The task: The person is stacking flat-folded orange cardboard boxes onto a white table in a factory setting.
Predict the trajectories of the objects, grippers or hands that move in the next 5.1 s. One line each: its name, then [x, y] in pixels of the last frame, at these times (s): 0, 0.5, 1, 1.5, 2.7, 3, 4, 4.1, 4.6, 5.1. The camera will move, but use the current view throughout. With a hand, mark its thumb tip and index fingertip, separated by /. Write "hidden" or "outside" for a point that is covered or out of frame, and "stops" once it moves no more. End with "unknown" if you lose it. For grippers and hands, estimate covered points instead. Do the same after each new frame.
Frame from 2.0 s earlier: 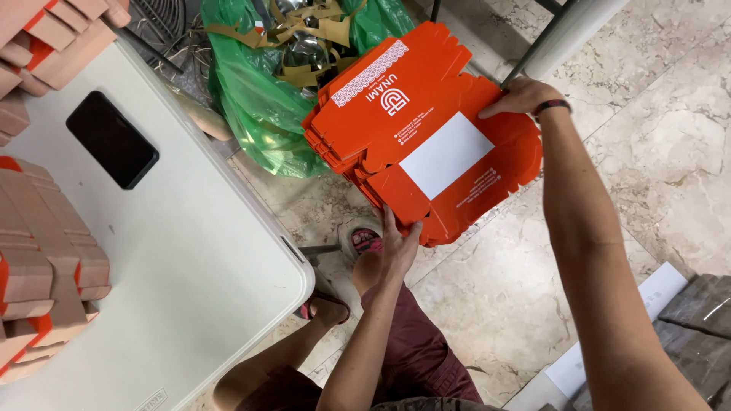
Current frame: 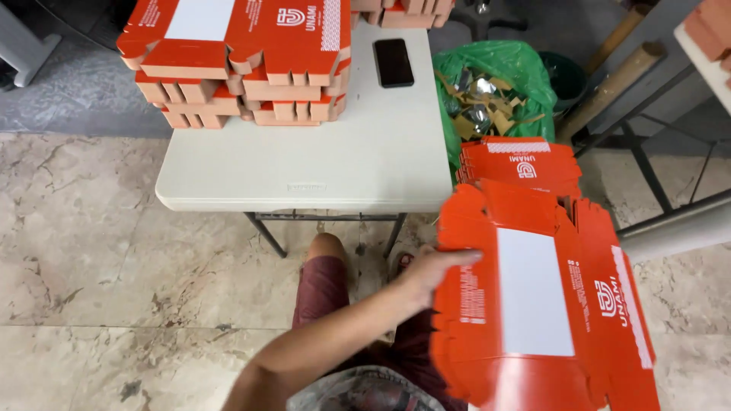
bundle of flat orange cardboard boxes: [554, 295] [387, 295] [354, 95] [344, 91] [341, 97] [347, 221] [344, 322] [348, 324] [342, 330] [346, 325]
left hand: [479, 261]/[476, 250] [311, 265]/[314, 248] [222, 105]/[210, 64] [234, 88]/[213, 61] [242, 109]/[200, 86] [225, 227]/[183, 254] [271, 308]/[279, 305] [276, 304]/[285, 303] [259, 312]/[265, 306] [311, 267]/[290, 237]
right hand: [620, 390]/[577, 361] [485, 306]/[486, 288] [488, 123]/[507, 82] [476, 92]/[471, 96] [436, 102]/[449, 93] [454, 231]/[471, 225] [357, 227]/[369, 235] [352, 230]/[367, 242] [360, 244]/[381, 258] [364, 248]/[399, 252]

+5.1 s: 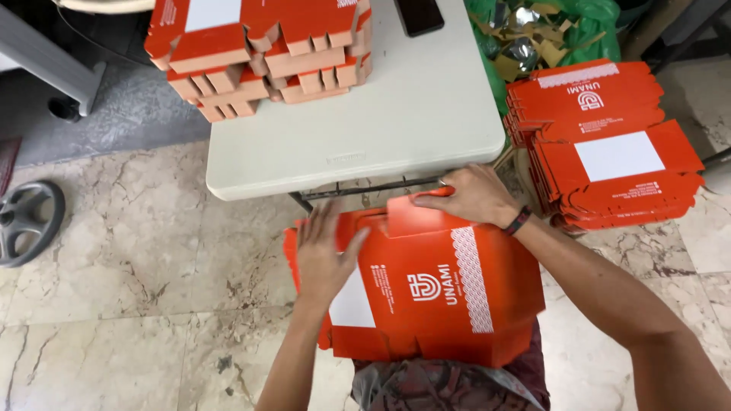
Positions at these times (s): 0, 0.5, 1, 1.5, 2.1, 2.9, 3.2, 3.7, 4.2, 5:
bundle of flat orange cardboard boxes: [409, 285] [396, 297] [387, 301] [404, 293] [407, 287] [404, 282] [404, 281] stops
left hand: [365, 233]/[339, 206] [327, 220]/[346, 247] [304, 226]/[329, 258] [302, 230]/[324, 264] [300, 232]/[323, 261] [300, 235]/[323, 260] [301, 235]/[323, 259] [303, 233]/[323, 261] [302, 236]/[322, 260] [304, 234]/[320, 266]
right hand: [415, 206]/[454, 205] [361, 248]/[395, 230] [482, 246]/[444, 230] [474, 302]/[453, 285] [470, 269]/[450, 231] [463, 298]/[444, 260] [464, 279]/[447, 240] [460, 307]/[439, 260] [457, 297]/[438, 259] [451, 306]/[435, 261]

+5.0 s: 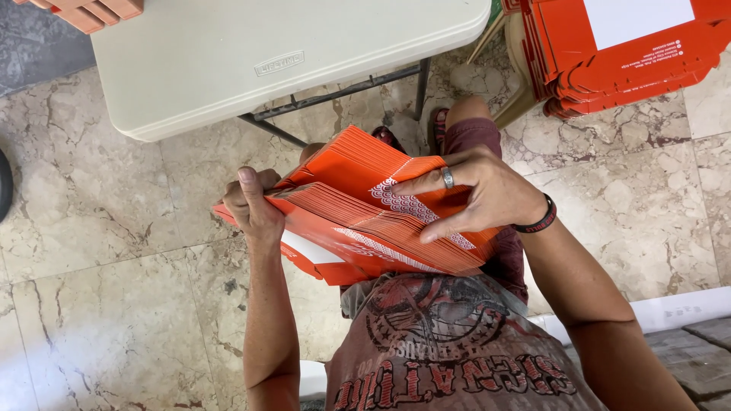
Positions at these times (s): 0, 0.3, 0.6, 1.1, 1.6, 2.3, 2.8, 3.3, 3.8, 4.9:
left hand: [241, 173]/[274, 205] [242, 174]/[274, 205] [242, 173]/[274, 203] [246, 168]/[261, 208] stops
right hand: [420, 245]/[397, 194] [421, 240]/[398, 192] [423, 232]/[400, 190] [422, 226]/[392, 180] [418, 237]/[393, 180] [411, 189]/[390, 181] [409, 237]/[392, 181] [411, 229]/[392, 183] [406, 227]/[388, 186] [411, 234]/[392, 190]

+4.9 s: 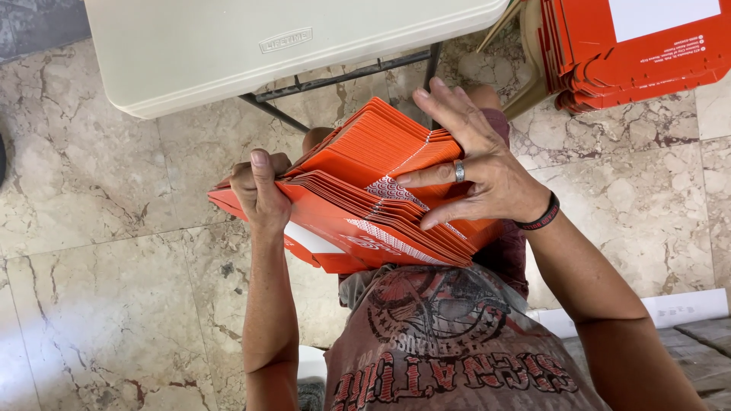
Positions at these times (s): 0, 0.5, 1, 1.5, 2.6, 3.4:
bundle of flat orange cardboard boxes: [361, 196] [358, 202] [359, 201] [359, 200] [397, 185] [400, 179]
left hand: [257, 154]/[263, 193] [259, 154]/[265, 194] [260, 155]/[264, 194] [259, 156]/[264, 195] [425, 56]/[402, 100] [438, 95]/[440, 87]
right hand: [420, 225]/[404, 178] [413, 200]/[393, 192] [419, 251]/[400, 190] [419, 238]/[402, 195] [472, 159]/[492, 134] [472, 161]/[490, 111]

